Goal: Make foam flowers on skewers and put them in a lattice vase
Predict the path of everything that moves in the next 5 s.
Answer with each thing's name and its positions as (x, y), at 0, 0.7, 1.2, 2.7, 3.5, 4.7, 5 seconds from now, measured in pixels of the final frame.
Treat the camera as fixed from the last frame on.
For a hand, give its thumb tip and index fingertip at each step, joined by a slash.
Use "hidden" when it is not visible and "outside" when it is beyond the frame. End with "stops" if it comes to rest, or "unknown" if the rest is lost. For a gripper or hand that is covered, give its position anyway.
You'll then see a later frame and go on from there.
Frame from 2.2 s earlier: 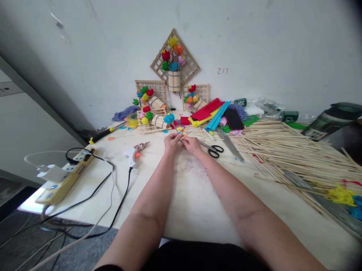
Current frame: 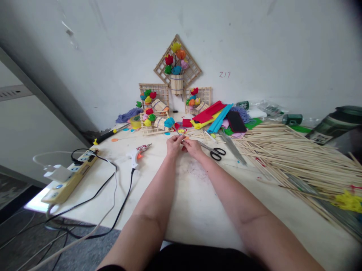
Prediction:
blue foam flower on a skewer: (171, 124) (173, 122) (173, 122) (174, 122) (176, 121) (176, 121) (179, 120)

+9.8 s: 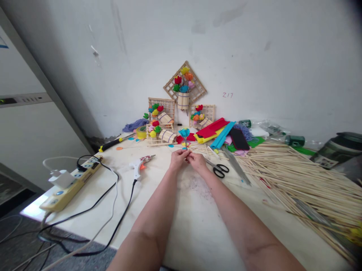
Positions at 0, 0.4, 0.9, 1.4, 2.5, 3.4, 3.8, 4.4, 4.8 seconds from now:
blue foam flower on a skewer: (185, 135) (185, 136) (185, 135) (184, 136) (206, 132) (199, 133) (201, 132) (218, 119) (224, 114)
bamboo lattice vase with foam flowers: (162, 135) (162, 135) (162, 135) (162, 135) (162, 135) hidden hidden (179, 131) (190, 133)
left hand: (191, 151)/(190, 154) (191, 151)/(189, 154) (190, 150)/(188, 154) (190, 150)/(188, 154) (180, 146)/(180, 145) unknown
right hand: (187, 156)/(185, 158) (186, 157)/(185, 159) (186, 156)/(186, 159) (186, 156)/(185, 159) (199, 143)/(198, 146) (194, 145)/(194, 148) (194, 144)/(195, 147) (208, 132)/(208, 136) (211, 130)/(211, 132)

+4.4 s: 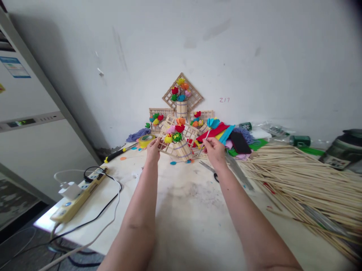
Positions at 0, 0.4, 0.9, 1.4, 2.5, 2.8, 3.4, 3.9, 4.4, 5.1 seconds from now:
blue foam flower on a skewer: (212, 126) (217, 121) (220, 122) (213, 127) (201, 129) stops
bamboo lattice vase with foam flowers: (176, 139) (186, 142) (189, 147) (188, 148) (187, 147) stops
left hand: (160, 137)/(161, 139) (166, 141)/(167, 141) (169, 144)/(169, 144) (168, 145)/(168, 145) (167, 145)/(168, 145) (167, 146)/(168, 145) (168, 145)/(169, 145) (167, 145)/(168, 145) stops
right hand: (203, 139)/(204, 142) (206, 137)/(206, 139) (206, 136)/(206, 139) (199, 139)/(200, 142) (196, 144)/(195, 145) (195, 144)/(195, 145) (196, 144)/(193, 144) (196, 145)/(192, 144) (195, 145)/(193, 145) (194, 145)/(192, 147)

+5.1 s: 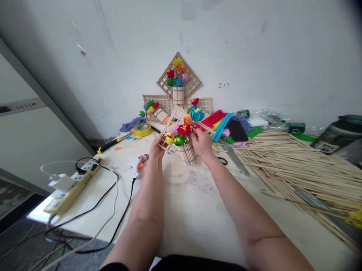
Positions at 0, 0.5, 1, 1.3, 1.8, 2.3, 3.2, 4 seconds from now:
blue foam flower on a skewer: (197, 115) (199, 116) (199, 116) (198, 115) (202, 116) (203, 117) (205, 119) (206, 119)
left hand: (162, 136)/(162, 135) (162, 135)/(163, 134) (163, 135)/(164, 134) (163, 134)/(163, 133) (162, 129)/(163, 130) (165, 129)/(164, 131) (164, 129)/(163, 131) (163, 126)/(165, 129)
right hand: (192, 133)/(190, 135) (193, 133)/(192, 136) (194, 133)/(192, 137) (193, 134)/(191, 135) (200, 130)/(198, 131) unknown

